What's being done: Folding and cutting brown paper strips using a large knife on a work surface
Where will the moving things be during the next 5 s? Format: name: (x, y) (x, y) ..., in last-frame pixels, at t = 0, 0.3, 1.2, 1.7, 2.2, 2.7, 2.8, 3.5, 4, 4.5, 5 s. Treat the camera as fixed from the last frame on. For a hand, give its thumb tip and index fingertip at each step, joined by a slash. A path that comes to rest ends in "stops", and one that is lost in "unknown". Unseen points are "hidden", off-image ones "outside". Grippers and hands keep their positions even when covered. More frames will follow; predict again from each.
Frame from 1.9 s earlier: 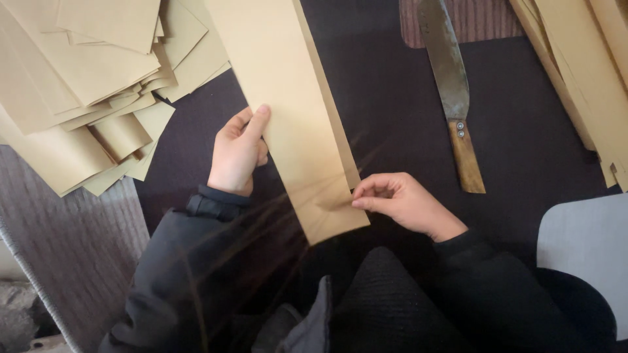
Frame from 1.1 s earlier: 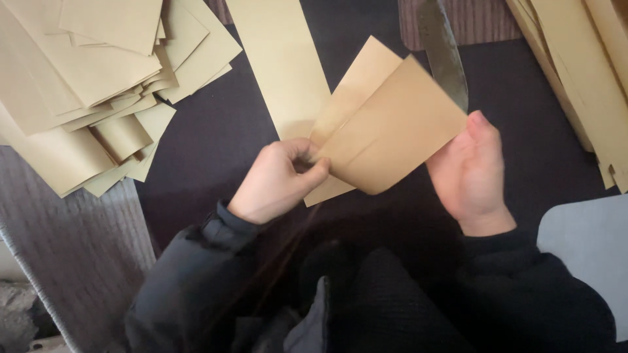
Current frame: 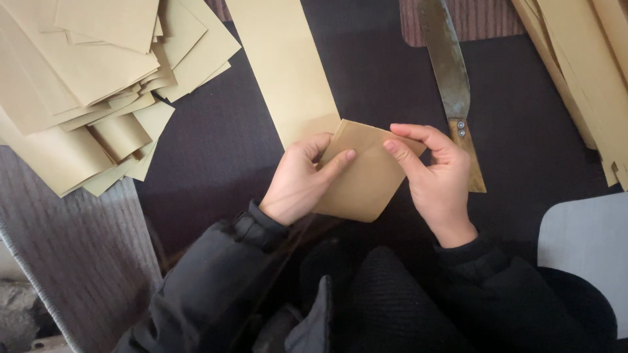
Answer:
short brown paper strip: (365, 172) (364, 173) (367, 175) (366, 175) (351, 145) (350, 145) (349, 146) (371, 204) (378, 141) (299, 119) (278, 116)
large knife with wooden handle: (453, 96) (453, 96) (453, 96) (453, 96) (453, 96) (453, 96) (453, 96) (453, 96) (453, 96) (451, 96) (402, 129)
left hand: (359, 153)/(351, 162) (353, 155)/(356, 159) (355, 156)/(364, 151) (356, 169)/(356, 170) (279, 116)/(292, 128) (269, 113)/(285, 127) (273, 112)/(287, 128) (358, 165)/(342, 175) (366, 160)/(351, 125) (290, 122)/(293, 128) (269, 113)/(271, 120)
right hand: (382, 141)/(393, 124) (384, 140)/(392, 127) (378, 143)/(387, 129) (393, 130)/(393, 133) (420, 123)/(413, 128) (422, 129)/(415, 133) (414, 132)/(409, 136) (404, 126)/(401, 147) (450, 101)/(427, 109) (444, 141)/(463, 124) (412, 166)/(431, 135)

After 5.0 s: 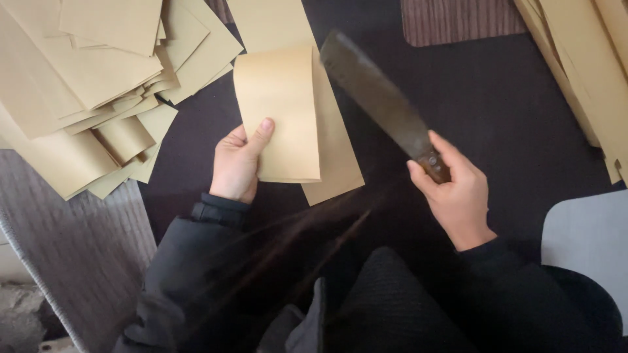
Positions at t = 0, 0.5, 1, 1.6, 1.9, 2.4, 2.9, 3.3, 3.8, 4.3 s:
short brown paper strip: (281, 116) (311, 138) (345, 134) (259, 96) outside (99, 22) stops
short brown paper strip: (278, 31) (278, 31) (278, 31) (278, 31) (278, 31) (278, 31) (310, 91) (317, 92) (329, 99) (393, 84)
large knife with wooden handle: (404, 127) (389, 153) (397, 137) (487, 70) (474, 108) (469, 106) (457, 111) stops
left hand: (271, 113)/(273, 120) (306, 142)/(296, 140) (301, 145)/(307, 161) (219, 136)/(235, 137) (28, 5)/(44, 50) (265, 101)/(257, 102) (302, 115)/(279, 108) (298, 124)/(288, 125) (313, 116)/(303, 113) (341, 127)/(340, 101)
right hand: (413, 164)/(432, 133) (393, 175)/(407, 145) (401, 161)/(421, 133) (480, 110)/(505, 96) (462, 136)/(488, 126) (450, 141)/(476, 123) (353, 144)/(361, 125) (374, 128)/(384, 118) (373, 134)/(379, 122) (429, 78)/(402, 89)

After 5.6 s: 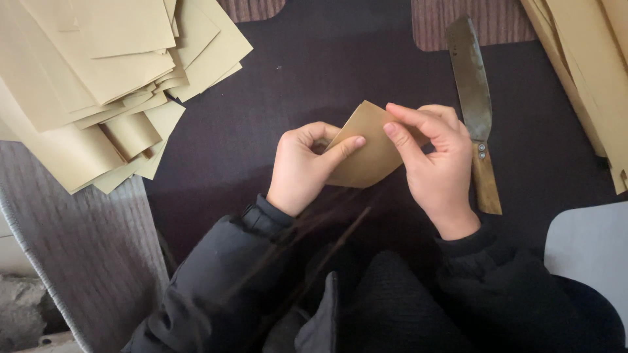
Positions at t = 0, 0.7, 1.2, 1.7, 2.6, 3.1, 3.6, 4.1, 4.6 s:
short brown paper strip: (367, 149) (364, 162) (361, 163) (360, 161) (362, 157) (356, 127) (350, 134) (380, 214) (456, 197)
left hand: (364, 139)/(354, 138) (364, 140)/(359, 132) (365, 140)/(361, 131) (360, 125)/(362, 119) (358, 156)/(352, 154) (272, 100)/(286, 116) (285, 99)/(294, 107) (375, 164)/(373, 174) (400, 178)/(401, 173)
right hand: (384, 126)/(390, 106) (390, 124)/(388, 109) (389, 123)/(385, 110) (383, 129)/(379, 113) (400, 123)/(400, 119) (427, 112)/(424, 108) (416, 125)/(422, 119) (391, 144)/(388, 155) (513, 163)/(494, 168)

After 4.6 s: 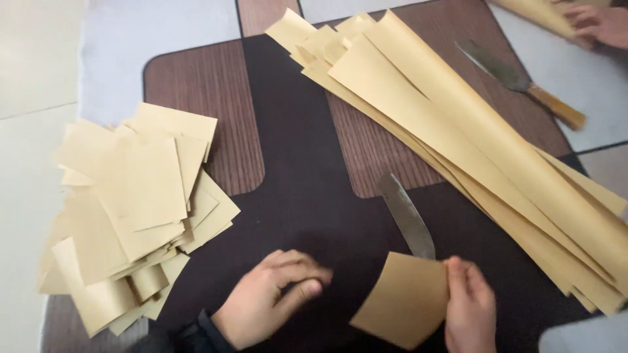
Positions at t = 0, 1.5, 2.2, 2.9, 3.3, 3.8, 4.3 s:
short brown paper strip: (404, 299) (191, 245) (270, 267) (300, 279) (140, 203) (145, 184) (145, 184)
large knife with wooden handle: (416, 233) (340, 258) (338, 263) (356, 245) (409, 217) (423, 230) (423, 230)
left hand: (321, 286)/(331, 281) (176, 272)/(196, 266) (238, 298)/(246, 302) (264, 306)/(259, 328) (129, 230)/(132, 237) (258, 301)/(240, 329) (280, 345)/outside
right hand: (456, 262)/(444, 268) (368, 297)/(369, 266) (362, 295)/(364, 264) (381, 271)/(386, 249) (418, 247)/(428, 226) (472, 220)/(469, 217) (530, 178)/(524, 175)

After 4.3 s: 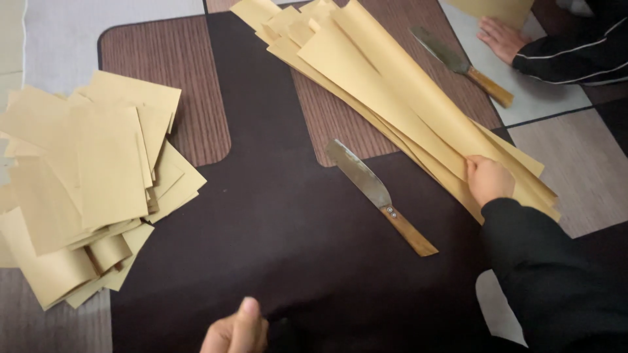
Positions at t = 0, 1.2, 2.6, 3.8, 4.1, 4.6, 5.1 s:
long brown paper strip: (417, 123) (287, 216) (235, 257) (238, 253) (241, 255) (247, 257) (193, 274)
left hand: (250, 299)/outside (213, 269)/(195, 233) (222, 291)/(212, 265) (199, 259)/(202, 255) (200, 262)/(201, 256) (206, 268)/(207, 259) (295, 292)/(292, 252)
right hand: (471, 161)/(466, 160) (398, 197)/(383, 214) (314, 273)/(331, 240) (325, 238)/(325, 236) (323, 240)/(325, 235) (320, 249)/(327, 233) (299, 283)/(303, 262)

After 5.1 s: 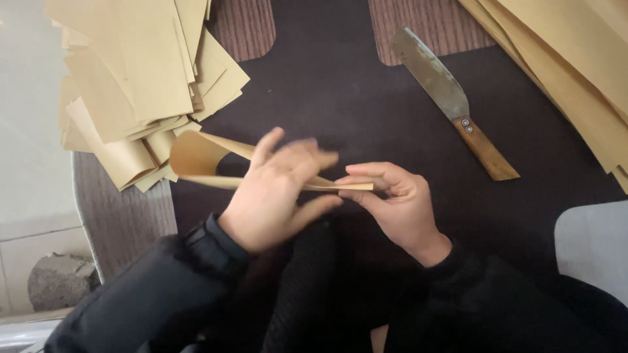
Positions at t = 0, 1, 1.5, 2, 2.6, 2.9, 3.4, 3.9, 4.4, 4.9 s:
long brown paper strip: (231, 172) (234, 161) (239, 160) (240, 159) (241, 160) (337, 179) (359, 155) (326, 154) (294, 172) (294, 171)
left hand: (337, 201)/(336, 159) (322, 194)/(327, 191) (324, 196)/(329, 195) (324, 194)/(328, 195) (324, 196)/(327, 196) (299, 179)/(290, 185) (241, 157)/(235, 164) (219, 133)/(229, 139) (270, 170)/(277, 144) (363, 187)/(369, 157)
right hand: (342, 194)/(349, 171) (348, 180)/(347, 182) (352, 174)/(353, 175) (353, 175)/(353, 173) (365, 167)/(362, 169) (442, 125)/(437, 126) (516, 99)/(505, 109) (469, 117)/(471, 111) (377, 158)/(376, 153) (385, 156)/(386, 151)

